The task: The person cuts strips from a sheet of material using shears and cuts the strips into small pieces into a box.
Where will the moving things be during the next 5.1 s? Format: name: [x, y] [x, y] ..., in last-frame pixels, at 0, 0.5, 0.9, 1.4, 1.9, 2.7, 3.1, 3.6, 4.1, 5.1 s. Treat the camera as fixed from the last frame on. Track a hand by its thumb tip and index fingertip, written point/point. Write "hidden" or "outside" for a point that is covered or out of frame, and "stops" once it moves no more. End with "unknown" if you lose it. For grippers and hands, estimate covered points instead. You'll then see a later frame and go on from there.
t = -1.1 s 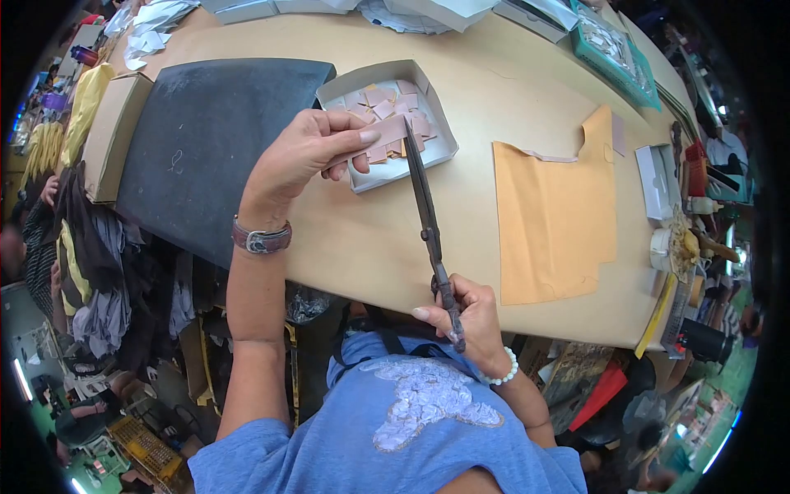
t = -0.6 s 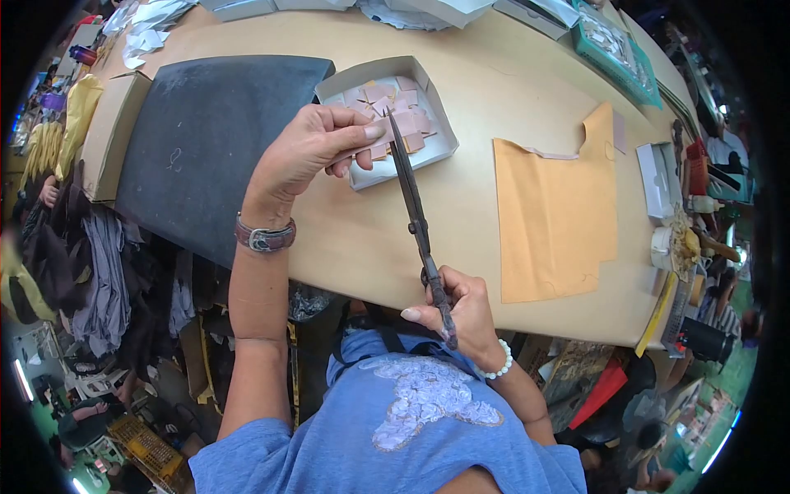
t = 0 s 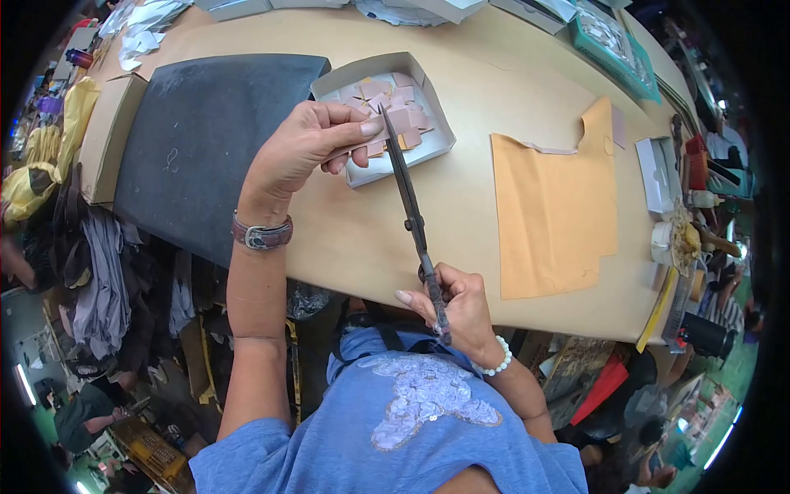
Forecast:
left hand: [375, 122]/[378, 133] [376, 122]/[381, 128] [382, 119]/[387, 117] [369, 127]/[372, 131] [373, 127]/[378, 132] [376, 122]/[381, 129] [380, 116]/[383, 125] [369, 113]/[375, 117] [373, 113]/[377, 113] [365, 127]/[367, 130]
right hand: [400, 295]/[431, 304] [402, 307]/[437, 313] [403, 321]/[439, 319] [404, 319]/[438, 316] [401, 313]/[430, 306] [397, 307]/[428, 298] [402, 293]/[431, 302] [401, 292]/[428, 303] [398, 315]/[430, 319] [387, 309]/[425, 302]

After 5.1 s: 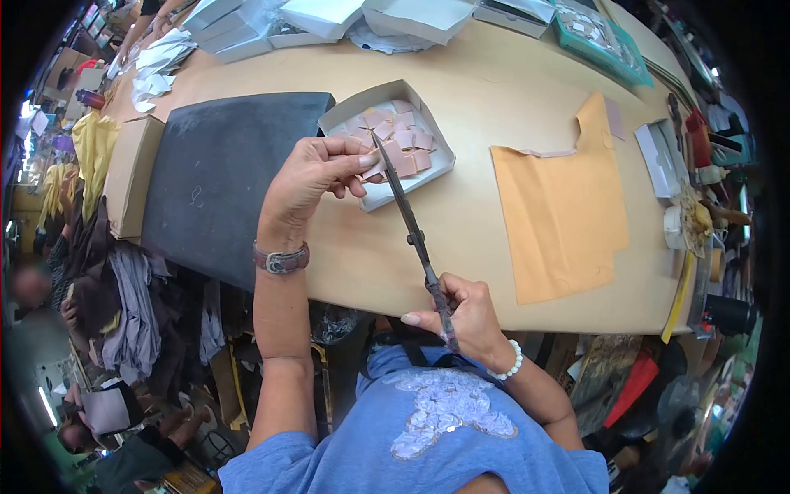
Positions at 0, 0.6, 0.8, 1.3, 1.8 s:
large dark metal shears: [416, 237] [415, 239] [414, 238] [414, 238] [539, 275]
left hand: [369, 155]/[372, 158] [367, 154]/[372, 154] [365, 152]/[370, 154] [358, 146]/[365, 147] [369, 129]/[366, 123]
right hand: [405, 320]/[441, 312] [406, 315]/[445, 314] [408, 307]/[445, 315] [410, 304]/[440, 315] [504, 327]/[517, 340]

